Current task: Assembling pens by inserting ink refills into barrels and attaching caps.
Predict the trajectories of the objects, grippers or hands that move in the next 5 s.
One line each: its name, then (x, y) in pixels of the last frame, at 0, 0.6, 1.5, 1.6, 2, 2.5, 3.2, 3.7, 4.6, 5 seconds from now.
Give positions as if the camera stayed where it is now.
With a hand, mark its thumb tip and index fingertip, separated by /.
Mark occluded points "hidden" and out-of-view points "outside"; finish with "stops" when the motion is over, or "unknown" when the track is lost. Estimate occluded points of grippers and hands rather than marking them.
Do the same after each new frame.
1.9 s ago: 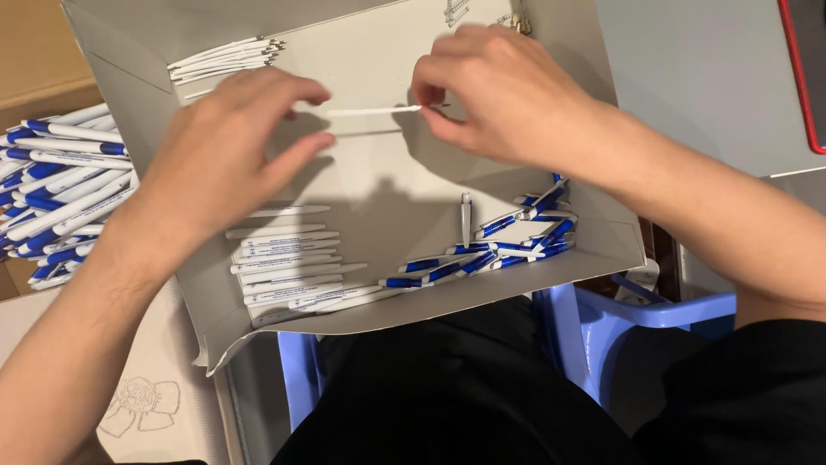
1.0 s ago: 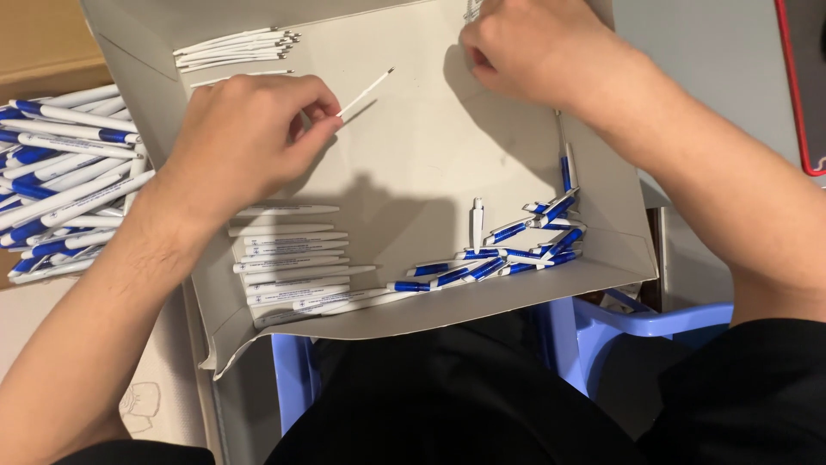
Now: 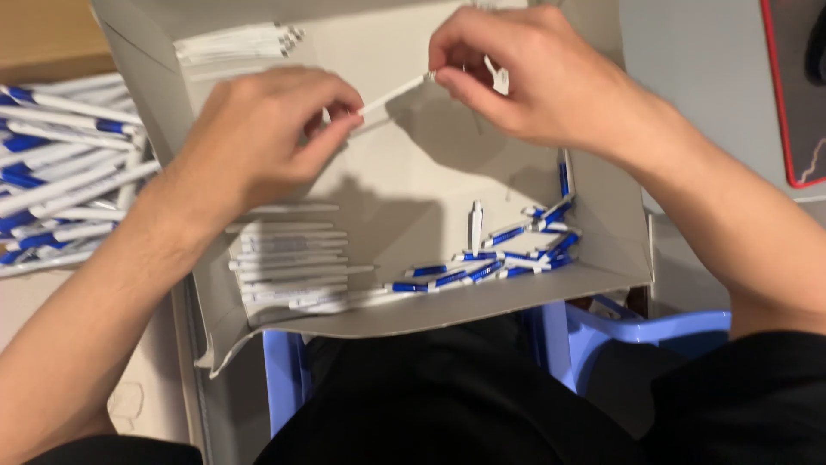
thin white ink refill: (385, 99) (388, 106) (389, 131) (393, 134) (373, 100) (404, 85) outside (530, 39) (481, 75) hidden
white pen barrel: (289, 208) (289, 208) (289, 208) (289, 208) (289, 208) (293, 209) (300, 89) (342, 113) (369, 146) (373, 153)
left hand: (351, 122)/(355, 116) (350, 123)/(353, 121) (374, 140)/(368, 142) (380, 144)/(374, 142) (343, 115)/(334, 74) (292, 211)/(290, 198) (286, 113)/(270, 96) (315, 143)/(290, 131) (357, 171)/(379, 162) (363, 178)/(380, 168)
right hand: (443, 73)/(442, 72) (448, 85)/(444, 79) (425, 124)/(423, 123) (427, 133)/(413, 122) (429, 100)/(422, 99) (435, 78)/(433, 76) (470, 22)/(474, 21) (450, 71)/(443, 67) (420, 126)/(379, 79) (400, 167)/(350, 82)

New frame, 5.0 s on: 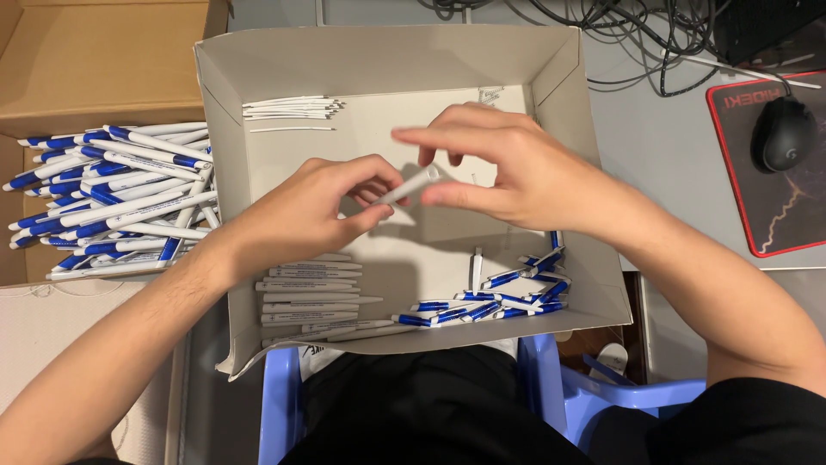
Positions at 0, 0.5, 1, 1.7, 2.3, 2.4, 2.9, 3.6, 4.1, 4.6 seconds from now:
white pen barrel: (404, 190) (372, 178) (361, 174) (382, 188) (374, 176) (379, 180) (390, 221) (389, 240) stops
blue pen cap with white clip: (476, 269) (476, 269) (476, 269) (476, 269) (442, 224) (442, 196) (420, 213) (417, 214) (420, 219) (422, 220)
small metal pen insert: hidden hidden hidden hidden hidden hidden hidden (448, 196) (435, 207) (439, 211)
left hand: (392, 210)/(405, 205) (354, 203)/(366, 212) (345, 202)/(355, 207) (369, 220)/(365, 221) (389, 215)/(395, 196) (404, 223)/(364, 200) (418, 232)/(374, 225) (397, 224)/(358, 232) stops
right hand: (425, 200)/(394, 139) (509, 187)/(507, 201) (554, 149)/(551, 162) (500, 220)/(482, 215) (455, 227)/(436, 225) (441, 207)/(436, 197) (428, 240)/(417, 207) (460, 186)/(446, 194) (434, 204)/(438, 208) (439, 206)/(440, 209)

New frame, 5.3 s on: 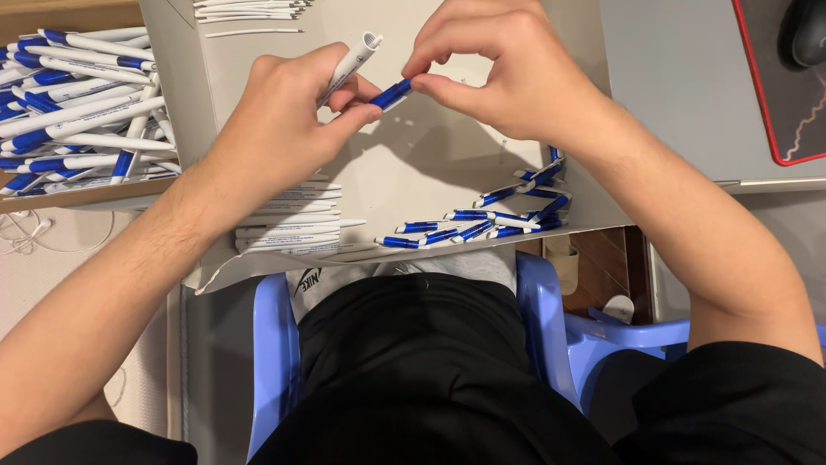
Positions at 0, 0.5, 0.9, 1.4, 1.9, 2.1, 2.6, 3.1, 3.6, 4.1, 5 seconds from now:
white pen barrel: (346, 70) (340, 61) (337, 58) (345, 57) (352, 89) (346, 96) (364, 91) (380, 70) (381, 55) (385, 70) (383, 76)
blue pen cap with white clip: (392, 94) (395, 88) (397, 85) (443, 36) (428, 61) (419, 70) (420, 77) (428, 54) (423, 51) (426, 62) (422, 67)
left hand: (372, 111)/(340, 111) (371, 104)/(326, 106) (380, 109)/(328, 106) (353, 68)/(351, 58) (365, 90)/(372, 89) (367, 93)/(370, 92) (373, 99)/(378, 81) (402, 100)/(393, 47) (379, 59)/(373, 61) (398, 80)/(393, 60) (386, 84)/(374, 85)
right hand: (410, 78)/(410, 79) (425, 70)/(417, 69) (411, 88)/(400, 64) (456, 53)/(436, 45) (439, 67)/(418, 65) (430, 72)/(400, 66) (426, 82)/(393, 64) (433, 44)/(434, 57) (427, 66)/(420, 48) (437, 24)/(471, 119) (420, 83)/(418, 62)

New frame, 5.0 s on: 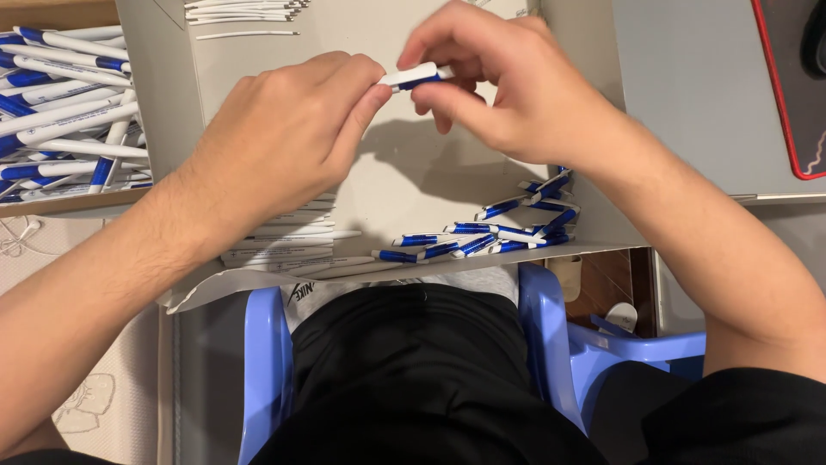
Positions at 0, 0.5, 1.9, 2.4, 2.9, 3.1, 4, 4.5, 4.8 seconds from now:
white pen barrel: (374, 87) (352, 95) (370, 71) hidden hidden hidden hidden hidden hidden
blue pen cap with white clip: (416, 78) (433, 86) (432, 71) hidden hidden hidden hidden hidden hidden
thin white ink refill: (246, 34) (246, 34) (246, 34) (246, 34) (246, 34) (246, 34) (278, 41) (327, 92) (327, 118)
left hand: (377, 95)/(365, 95) (369, 111)/(369, 81) (349, 63)/(368, 61) (23, 17)/(42, 45) (8, 61)/(9, 64) (57, 15)/(56, 1) (248, 44)/(253, 46) (311, 96)/(306, 95) (320, 118)/(313, 120)
right hand: (414, 95)/(412, 72) (432, 45)/(465, 133) (426, 53)/(484, 112) (486, 27)/(466, 55) (500, 102)/(495, 103) (487, 119)/(485, 96) (495, 102)/(496, 99) (493, 105)/(485, 106) (488, 104)/(491, 106)

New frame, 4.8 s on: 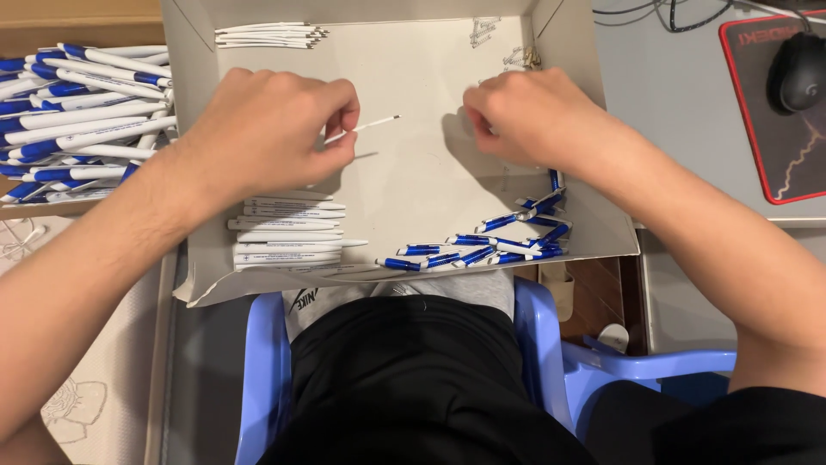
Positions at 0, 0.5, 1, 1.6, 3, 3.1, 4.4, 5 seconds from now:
thin white ink refill: (354, 130) (384, 150) (395, 153) (418, 142) (432, 151) (457, 137) hidden hidden
white pen barrel: (287, 195) (287, 195) (287, 195) (287, 195) (317, 95) (316, 96) (344, 121) (331, 112)
left hand: (338, 132)/(331, 134) (365, 144)/(356, 151) (373, 150)/(364, 157) (348, 141)/(344, 117) (305, 100)/(305, 81) (302, 96)/(313, 81) (325, 139)/(325, 123) (322, 147)/(337, 133)
right hand: (489, 126)/(491, 128) (456, 145)/(458, 142) (447, 153)/(451, 148) (458, 137)/(450, 142) (463, 141)/(458, 142) (480, 129)/(487, 138) (440, 106)/(409, 95) (486, 104)/(485, 95)

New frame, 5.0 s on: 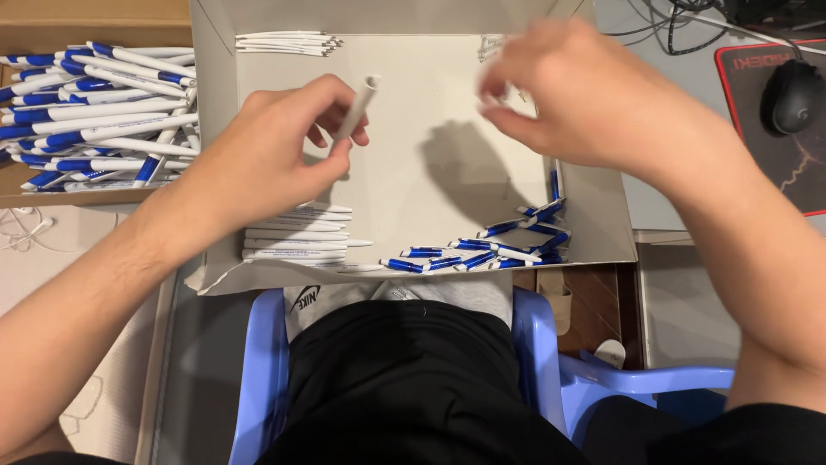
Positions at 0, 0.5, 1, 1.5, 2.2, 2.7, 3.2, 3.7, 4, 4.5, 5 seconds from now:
white pen barrel: (355, 114) (334, 112) (348, 116) (422, 92) (360, 93) (361, 102) (377, 111) (378, 112) (379, 112) (387, 117) (379, 99)
blue pen cap with white clip: (555, 182) (555, 182) (555, 185) (500, 163) (386, 116) (385, 123) (408, 139) (413, 138) (417, 135) (424, 138) (440, 119)
small metal pen insert: hidden hidden hidden hidden hidden hidden (455, 119) (433, 127) (432, 129) hidden hidden
left hand: (342, 148)/(356, 135) (330, 148)/(324, 142) (341, 150)/(334, 144) (445, 137)/(411, 128) (380, 136)/(339, 133) (378, 142)/(346, 141) (403, 160)/(360, 147) (404, 160)/(361, 144) (406, 161)/(363, 144) (416, 163)/(372, 145) (422, 144)/(364, 137)
right hand: (497, 114)/(496, 105) (574, 158)/(564, 166) (576, 152)/(561, 151) (454, 124)/(466, 114) (576, 71)/(567, 88) (533, 83)/(541, 79) (459, 131)/(451, 127) (434, 134)/(446, 123) (439, 130)/(435, 132) (432, 137)/(436, 127) (433, 126)/(444, 111)

